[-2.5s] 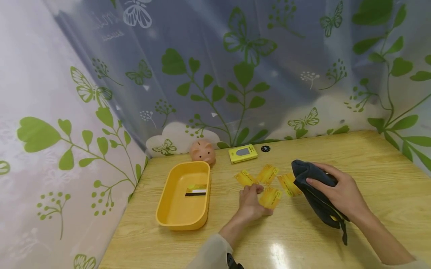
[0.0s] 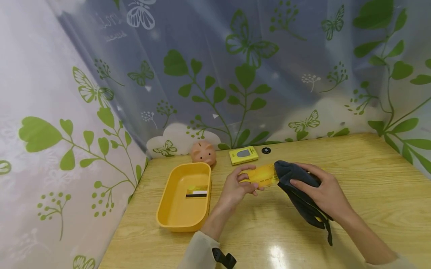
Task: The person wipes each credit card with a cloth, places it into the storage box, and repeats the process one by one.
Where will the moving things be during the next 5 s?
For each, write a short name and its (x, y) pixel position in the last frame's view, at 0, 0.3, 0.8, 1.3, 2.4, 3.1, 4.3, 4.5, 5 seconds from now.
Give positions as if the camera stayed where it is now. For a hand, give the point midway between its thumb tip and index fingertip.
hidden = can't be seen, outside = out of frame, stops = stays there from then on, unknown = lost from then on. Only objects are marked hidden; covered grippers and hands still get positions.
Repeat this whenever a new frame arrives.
dark blue cloth: (301, 191) (291, 191) (269, 189) (267, 188) (285, 177) (274, 182) (274, 186) (280, 182) (295, 173)
yellow credit card: (262, 176) (260, 173) hidden hidden (256, 165) (250, 167) (253, 167) (253, 167) (260, 166)
left hand: (256, 174) (255, 171) (254, 168) (254, 165) stops
right hand: (289, 170) (279, 169) (258, 170) (257, 168) (275, 157) (263, 163) (263, 167) (268, 162) (283, 153)

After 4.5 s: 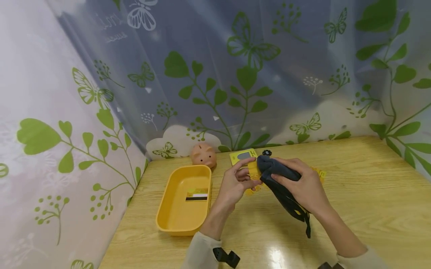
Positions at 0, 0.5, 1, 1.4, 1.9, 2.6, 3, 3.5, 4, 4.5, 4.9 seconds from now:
dark blue cloth: (281, 185) (297, 177) (276, 187) (268, 194) (274, 191) (293, 179) (300, 176) stops
left hand: (255, 168) (254, 167) (253, 167) (252, 169) (253, 167) (250, 163) (248, 162) (248, 162) (251, 164) (246, 163) (245, 164)
right hand: (270, 165) (285, 156) (265, 168) (256, 175) (262, 171) (282, 158) (290, 153) stops

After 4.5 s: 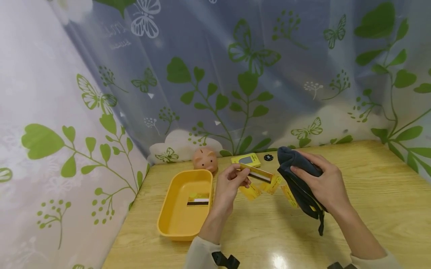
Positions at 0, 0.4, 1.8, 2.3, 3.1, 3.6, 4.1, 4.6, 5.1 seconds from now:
dark blue cloth: (300, 181) (300, 180) (298, 180) (283, 190) (274, 198) (280, 195) (290, 187) (297, 183) (273, 197)
left hand: (247, 167) (246, 168) (250, 167) (255, 170) stops
right hand: (289, 158) (288, 158) (287, 158) (270, 167) (261, 176) (267, 173) (278, 166) (284, 160) (261, 176)

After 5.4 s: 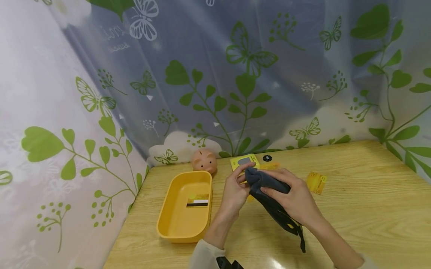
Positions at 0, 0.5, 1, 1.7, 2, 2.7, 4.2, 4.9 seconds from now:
dark blue cloth: (271, 198) (277, 196) (287, 188) (292, 185) (272, 197) (280, 194) (330, 192) (338, 195)
yellow credit card: hidden hidden (256, 172) (257, 171) (256, 172) (252, 174) (191, 183) (195, 198)
left hand: (254, 172) (255, 172) (253, 171) (251, 170) (254, 173) (254, 172) (186, 182) (188, 194)
right hand: (259, 177) (264, 174) (274, 167) (279, 163) (261, 176) (267, 172) (312, 170) (322, 172)

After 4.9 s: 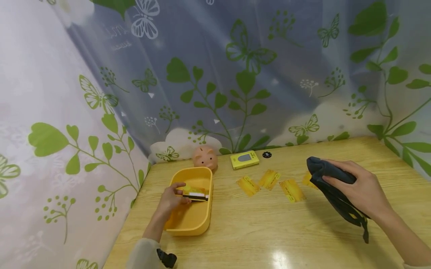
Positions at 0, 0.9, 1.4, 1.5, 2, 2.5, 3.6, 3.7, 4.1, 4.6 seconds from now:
dark blue cloth: (335, 189) (341, 192) (339, 191) (339, 191) (334, 188) (329, 189) (327, 191) (327, 191) (325, 191) (310, 187)
left hand: (189, 190) (192, 185) (223, 170) (229, 168) (247, 174) (245, 179) (244, 183) (243, 183) (242, 181) (245, 173)
right hand: (319, 167) (324, 171) (324, 170) (324, 169) (323, 166) (315, 166) (314, 167) (314, 167) (312, 167) (298, 164)

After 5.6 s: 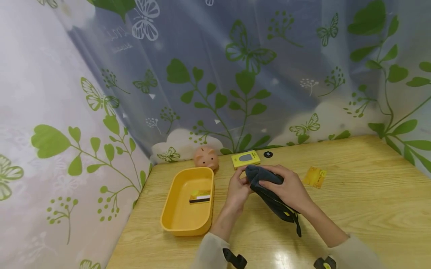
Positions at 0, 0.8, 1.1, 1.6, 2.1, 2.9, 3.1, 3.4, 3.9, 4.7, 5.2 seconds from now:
dark blue cloth: (270, 191) (289, 190) (300, 186) (285, 187) (270, 192) (289, 188) (295, 186) (295, 183) (270, 191) (285, 190) (297, 187)
right hand: (257, 173) (276, 170) (287, 166) (271, 166) (258, 174) (277, 168) (282, 167) (282, 163) (258, 171) (273, 171) (284, 167)

